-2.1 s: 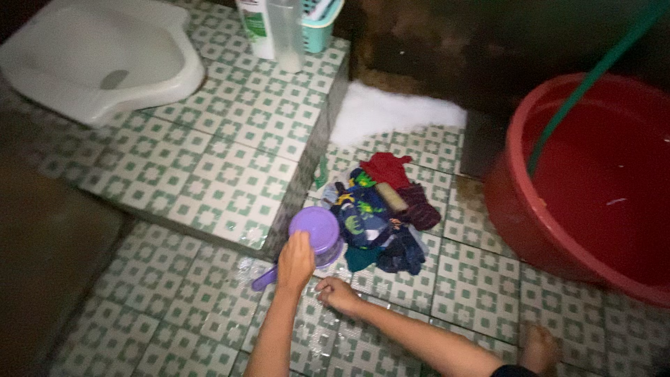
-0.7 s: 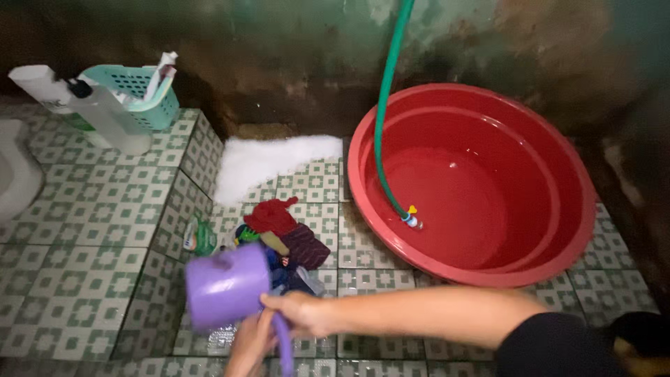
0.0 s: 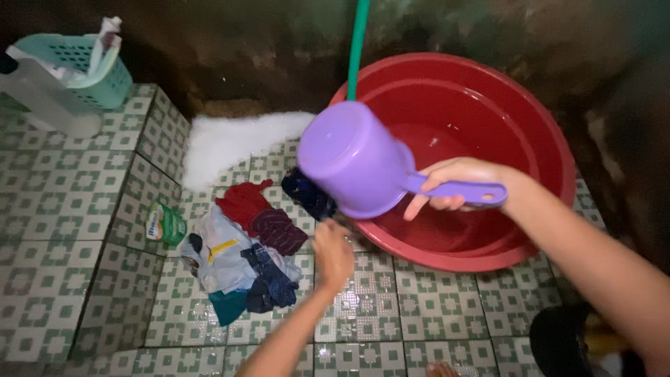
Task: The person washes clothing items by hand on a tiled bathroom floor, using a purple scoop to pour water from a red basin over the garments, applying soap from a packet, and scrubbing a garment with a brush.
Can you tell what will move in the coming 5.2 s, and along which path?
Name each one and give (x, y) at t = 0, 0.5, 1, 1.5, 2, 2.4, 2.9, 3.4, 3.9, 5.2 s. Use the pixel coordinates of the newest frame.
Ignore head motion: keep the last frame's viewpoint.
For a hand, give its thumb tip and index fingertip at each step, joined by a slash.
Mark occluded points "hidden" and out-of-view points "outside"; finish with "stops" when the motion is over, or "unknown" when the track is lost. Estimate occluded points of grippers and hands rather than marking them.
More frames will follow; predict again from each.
purple water scoop: (358, 162) (359, 129) (325, 98) (295, 120) (442, 124) (448, 149) (460, 183) (383, 209) (305, 172) (387, 202)
large red basin: (450, 162) (450, 162) (450, 162) (450, 162) (442, 157) (416, 155) (421, 155) stops
scrub brush: hidden hidden hidden (274, 202) (290, 201) (290, 201) (290, 201) (277, 202) (251, 204) (299, 224)
navy garment with green print: (308, 193) (302, 181) (286, 198) (207, 250) stops
left hand: (345, 245)/(344, 231) (334, 220)/(321, 186) (267, 213)/(272, 205) (282, 212)/(258, 206) (349, 186)/(330, 178) (308, 152)/(290, 145) (280, 216)/(273, 204) (294, 208)/(286, 201) (270, 201)/(254, 198) (296, 208)/(308, 209)
right hand: (430, 187)/(414, 202) (420, 169)/(396, 166) (386, 152)/(362, 149) (356, 172)/(341, 156) (472, 163)/(488, 136) (463, 178)/(484, 154) (462, 209)/(466, 209) (430, 235)/(436, 237) (338, 218)/(356, 206) (418, 217)/(432, 228)

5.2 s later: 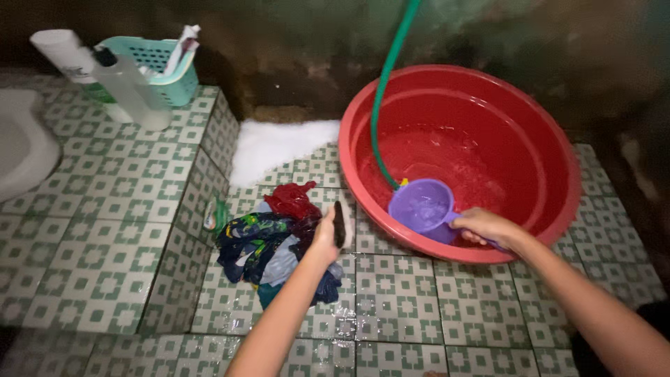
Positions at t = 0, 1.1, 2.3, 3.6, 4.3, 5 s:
purple water scoop: (423, 209) (347, 135) (394, 165) stops
scrub brush: (338, 224) (290, 228) (334, 233) (337, 233) (347, 241) (358, 248)
maroon striped shorts: (307, 232) (307, 232) (307, 232) (296, 244) (278, 252) (282, 232)
pile of red and blue clothes: (285, 251) (285, 251) (272, 240) outside stops
left hand: (332, 210)/(342, 212) (279, 218)/(282, 220) (302, 247)/(299, 199) (293, 281)/(285, 271) (266, 249)/(254, 232) (246, 240)/(245, 226)
right hand: (452, 226)/(466, 237) (394, 199)/(403, 203) (328, 250)/(338, 223) (329, 245)/(346, 228) (274, 237)/(282, 231) (312, 234)/(305, 216)

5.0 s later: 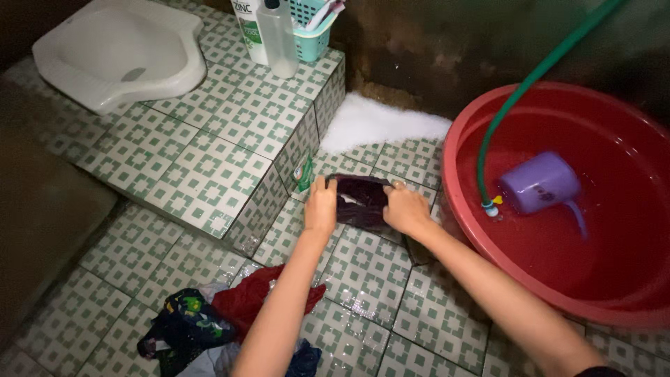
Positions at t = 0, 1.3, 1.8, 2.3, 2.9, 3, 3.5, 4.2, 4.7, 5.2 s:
maroon striped shorts: (360, 201) (356, 231) (371, 205) (370, 210) (346, 237) (338, 229) stops
green soap packet: (303, 175) (303, 175) (303, 175) (303, 175) (303, 175) (303, 175) (310, 170) (379, 237) stops
left hand: (329, 195)/(332, 183) (348, 237)/(357, 228) (341, 231)/(344, 227) (311, 198)/(328, 181) (304, 251)/(307, 249) (301, 212)/(300, 213) (301, 170)/(302, 171) (342, 226)/(339, 207) (369, 244)/(374, 240) (373, 241)/(377, 239)
right hand: (391, 211)/(387, 193) (364, 234)/(356, 228) (406, 178)/(398, 174) (401, 191)/(390, 186) (387, 287)/(378, 275) (385, 273)/(376, 262) (385, 258)/(372, 241) (376, 229)/(376, 217) (370, 232)/(371, 226) (370, 239)/(372, 233)

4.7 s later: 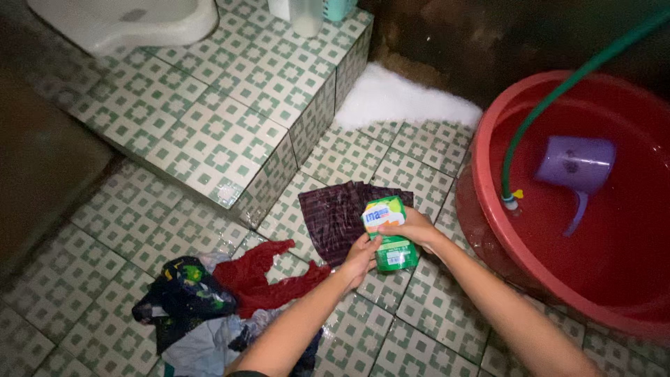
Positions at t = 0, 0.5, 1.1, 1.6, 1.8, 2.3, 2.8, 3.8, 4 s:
scrub brush: hidden hidden hidden hidden hidden (421, 231) (426, 237) (357, 241) (349, 233)
green soap packet: (389, 232) (386, 233) (385, 232) (411, 222) (413, 225) (325, 179) (308, 153) stops
left hand: (378, 238)/(383, 234) (382, 235)/(386, 233) (385, 234)/(386, 228) (403, 222)/(404, 216) (401, 224)/(402, 218) (319, 187)/(316, 190) (305, 167)/(301, 173) (370, 312)/(368, 284) (369, 315)/(367, 285)
right hand: (382, 227)/(383, 220) (380, 233)/(382, 227) (374, 233)/(386, 224) (399, 213)/(416, 212) (412, 218)/(415, 209) (415, 249)/(428, 230) (421, 248)/(431, 237) (353, 253)/(350, 237) (345, 238)/(346, 230)

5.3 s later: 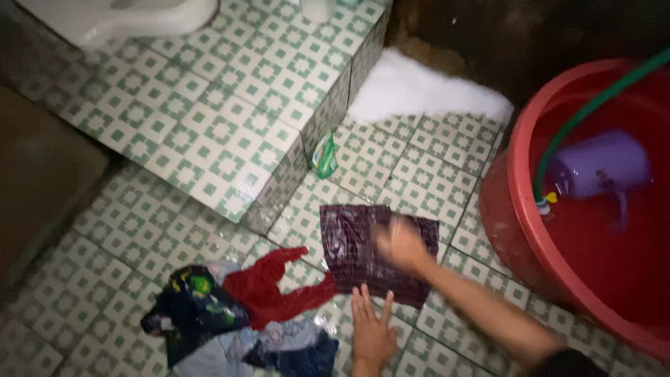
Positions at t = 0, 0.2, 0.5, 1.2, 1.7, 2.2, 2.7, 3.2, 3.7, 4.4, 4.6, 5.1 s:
scrub brush: (381, 235) (387, 211) (387, 200) (362, 268) (366, 241) (361, 202) (354, 180) (343, 184) (326, 209) (377, 225) (381, 223) (399, 272)
right hand: (379, 233)/(387, 229) (381, 216)/(383, 207) (383, 206)/(390, 206) (361, 256)/(373, 249) (355, 240)/(372, 228) (357, 212)/(362, 205) (342, 188)/(348, 174) (337, 190)/(342, 184) (321, 211)/(336, 217) (369, 231)/(377, 220) (377, 230)/(389, 223) (391, 280)/(392, 270)

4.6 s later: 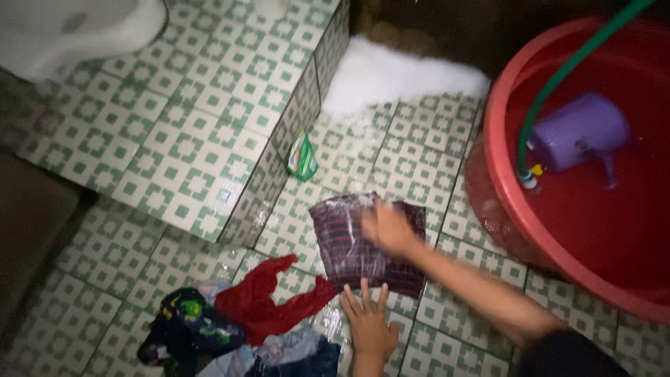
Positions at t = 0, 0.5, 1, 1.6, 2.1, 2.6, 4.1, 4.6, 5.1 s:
scrub brush: (371, 214) (394, 261) (399, 271) (406, 193) (383, 198) (367, 191) (330, 255) (380, 221) (407, 198)
right hand: (367, 222)/(379, 213) (386, 270)/(387, 259) (392, 256)/(405, 249) (398, 202)/(402, 190) (375, 213)/(386, 198) (360, 199)/(372, 194) (317, 261)/(329, 246) (370, 220)/(378, 211) (402, 206)/(409, 204)

